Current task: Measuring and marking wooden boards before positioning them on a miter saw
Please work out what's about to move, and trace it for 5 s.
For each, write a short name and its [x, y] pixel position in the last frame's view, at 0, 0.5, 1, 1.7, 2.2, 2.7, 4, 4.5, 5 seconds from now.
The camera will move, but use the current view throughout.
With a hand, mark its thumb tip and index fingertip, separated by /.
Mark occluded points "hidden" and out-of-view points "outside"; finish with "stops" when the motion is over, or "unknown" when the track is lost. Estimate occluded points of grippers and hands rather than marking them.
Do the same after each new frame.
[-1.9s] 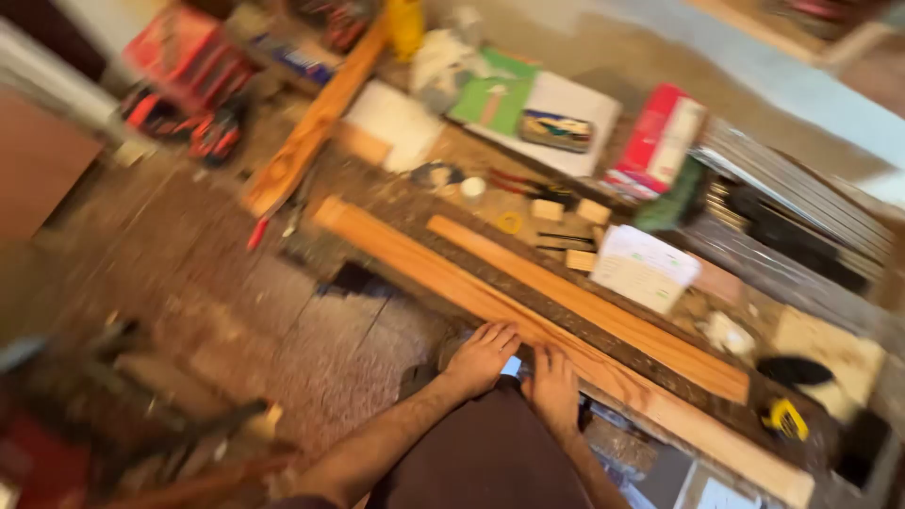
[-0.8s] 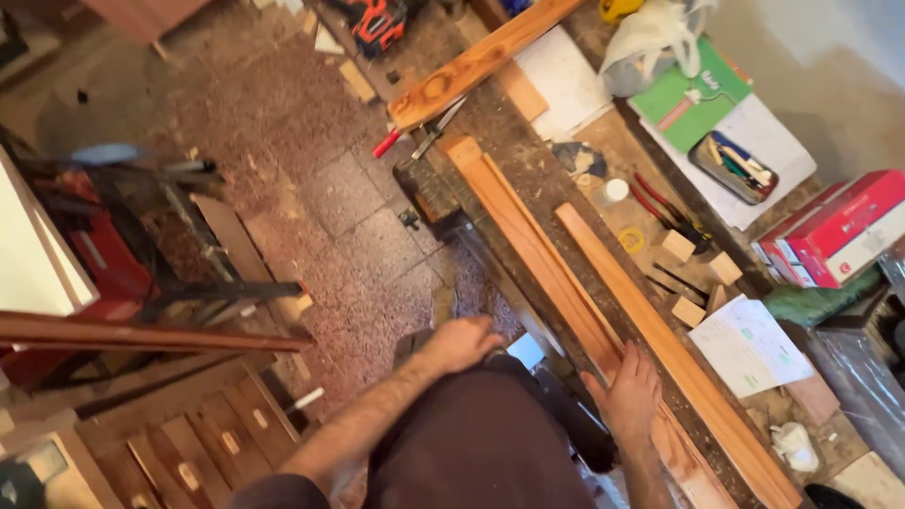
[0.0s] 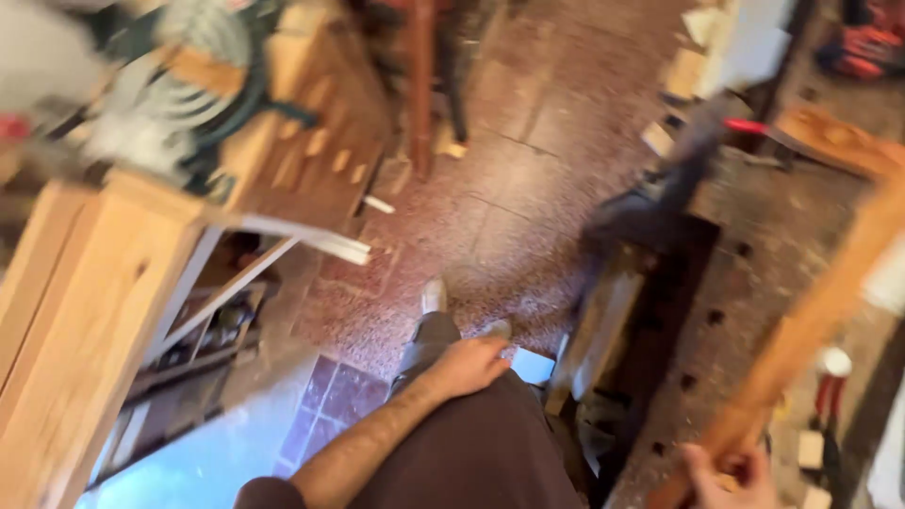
long wooden board: [756, 396] [491, 406] [21, 425] [24, 311] outside outside outside [14, 288] outside
left hand: [509, 362]/[502, 354] [328, 394]/[336, 373] [53, 474]/[6, 421] [40, 399]/outside outside outside outside outside outside

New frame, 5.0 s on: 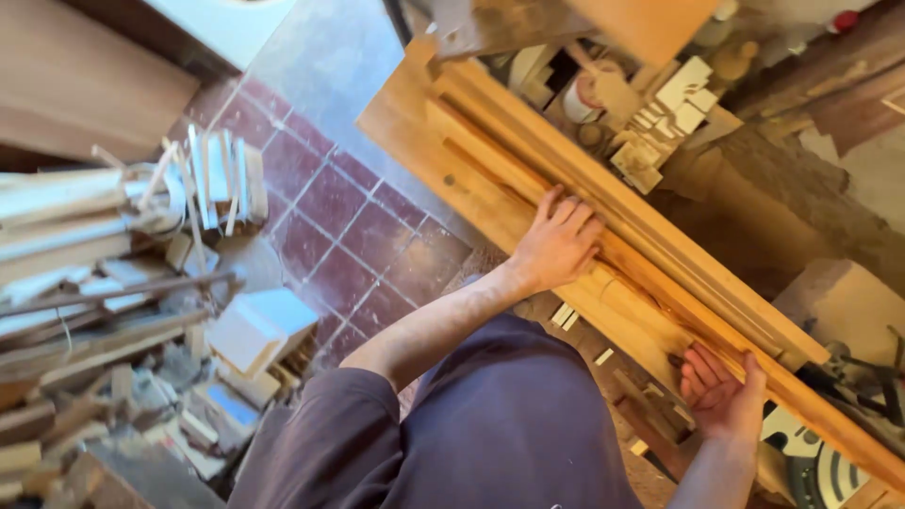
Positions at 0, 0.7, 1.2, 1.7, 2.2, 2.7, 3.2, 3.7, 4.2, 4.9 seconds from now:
long wooden board: [686, 311] [632, 267] [614, 260] [611, 277] [587, 275] [565, 255] [599, 275] [605, 286] [627, 294] [688, 315]
left hand: [599, 249]/[597, 225] [417, 156]/[402, 128] [383, 111]/[369, 74] [359, 104]/[349, 77] [362, 104]/[355, 70] [351, 86]/[345, 45] [387, 87]/[376, 38] [428, 102]/[415, 76] [425, 124]/[429, 89] [439, 120]/[422, 83]
right hand: [748, 354]/[695, 349] [550, 238]/[569, 212] [561, 207]/[567, 201] [562, 217]/[567, 213] [523, 230]/[540, 220] [522, 227]/[537, 220] [545, 230]/[549, 227] [516, 207]/[540, 179] [579, 243]/[586, 228] [804, 427]/[783, 398]

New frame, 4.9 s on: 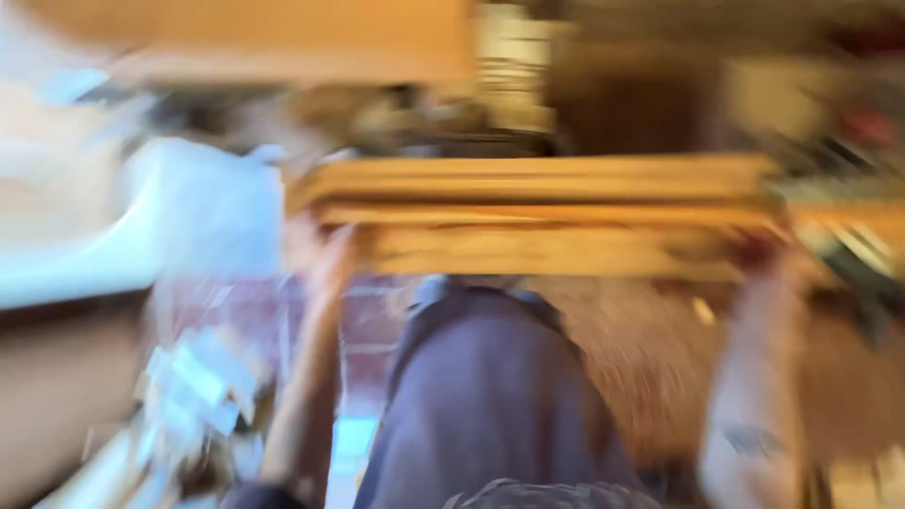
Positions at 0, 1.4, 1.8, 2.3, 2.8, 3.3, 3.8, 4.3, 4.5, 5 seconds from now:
long wooden board: [651, 216] [616, 189] [595, 180] [599, 174] [635, 145] [635, 145] [635, 145] [635, 145] [635, 145] [609, 172]
left hand: [345, 227]/[310, 211] [332, 201]/[297, 187] [581, 230]/[586, 204] [863, 260]/[879, 252] outside outside [782, 462]/[774, 449] [390, 363]/[375, 351] [356, 286]/[316, 264] [316, 202]/[290, 170]
right hand: [798, 243]/[767, 231] [741, 204]/[745, 198] [778, 194]/[778, 211] [797, 351]/[777, 346] [752, 459]/[753, 461] outside [845, 466]/[851, 494] [582, 348]/[581, 350] [537, 285]/[534, 277] [481, 208]/[472, 185]

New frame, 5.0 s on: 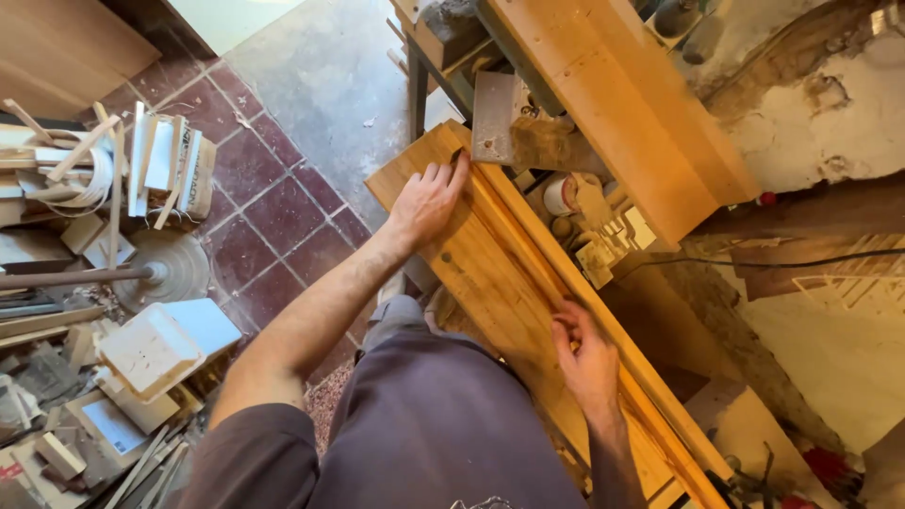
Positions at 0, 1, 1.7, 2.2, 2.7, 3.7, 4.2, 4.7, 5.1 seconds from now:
long wooden board: [608, 368] [606, 377] [618, 398] [649, 402] stops
small wooden stop block with bolt: [444, 147] [444, 147] [446, 141] [474, 185] [562, 293] stops
black knob: hidden hidden hidden [630, 319] [624, 302] [612, 270] stops
left hand: [451, 190]/[465, 155] [455, 166]/[457, 160] [454, 152]/[437, 143] [508, 207]/[477, 190] [594, 313]/[577, 290] [599, 303]/[584, 282] stops
right hand: [557, 324]/[565, 302] [556, 301]/[563, 289] [570, 316]/[580, 306] [629, 317]/[630, 309] [664, 274]/[640, 259] [725, 232]/[681, 268] [665, 232]/[610, 259] [696, 220]/[631, 242] [701, 221]/[640, 243]

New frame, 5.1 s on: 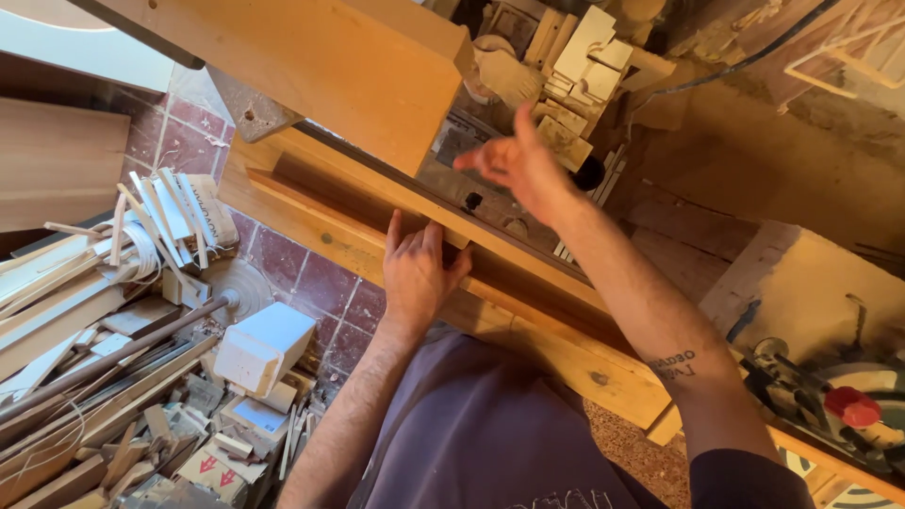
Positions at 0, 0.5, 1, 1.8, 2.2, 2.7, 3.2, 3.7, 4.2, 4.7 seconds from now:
small wooden stop block with bolt: [452, 239] [452, 238] [451, 236] [451, 236] [450, 241] [407, 229] [410, 270] [369, 311] [259, 359] [215, 388]
black knob: [472, 201] [472, 199] [469, 197] [470, 199] [475, 197] [477, 192] [491, 196] [421, 266] [285, 325] [220, 355]
left hand: [466, 249]/[439, 227] [465, 248]/[438, 230] [465, 245]/[437, 226] [464, 247]/[439, 227] [460, 253]/[436, 233] [411, 252]/[406, 217] [403, 301]/[400, 244] [369, 331]/[357, 281] [260, 383]/[252, 341] [213, 406]/[212, 371]
right hand: [531, 98]/[467, 166] [489, 132]/[468, 184] [509, 120]/[455, 192] [467, 181]/[464, 180] [460, 206]/[455, 200] [463, 213]/[457, 206] [470, 209]/[475, 206] [400, 272]/[404, 261] [239, 354]/[254, 333] [186, 377]/[173, 345]

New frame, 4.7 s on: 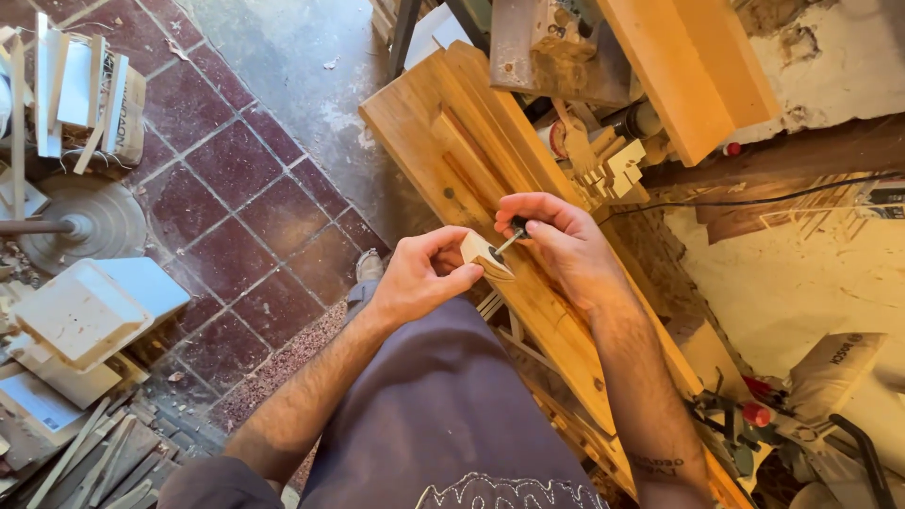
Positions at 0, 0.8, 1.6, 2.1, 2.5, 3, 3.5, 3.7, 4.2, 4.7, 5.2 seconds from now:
small wooden stop block with bolt: [485, 256] [449, 262] [460, 268] [468, 269] [471, 269] [476, 261] [458, 236] [450, 232] [433, 224] [449, 221] [517, 210]
black knob: [519, 228] [477, 236] [493, 242] [503, 245] [507, 247] [507, 240] [490, 213] [480, 209] [457, 200] [472, 199] [544, 195]
left hand: [480, 271]/[480, 242] [439, 269]/[447, 239] [449, 279]/[460, 244] [459, 282]/[466, 245] [465, 287]/[472, 249] [464, 279]/[465, 238] [462, 256]/[447, 215] [442, 255]/[437, 215] [431, 244]/[419, 202] [447, 241]/[437, 200] [511, 237]/[512, 189]
right hand: [523, 228]/[502, 200] [490, 243]/[474, 201] [488, 251]/[501, 233] [506, 256]/[515, 238] [569, 241]/[567, 212] [613, 252]/[572, 221] [618, 260]/[545, 220] [645, 303]/[559, 283] [684, 305]/[603, 344] [657, 332]/[556, 364] [672, 259]/[539, 224]

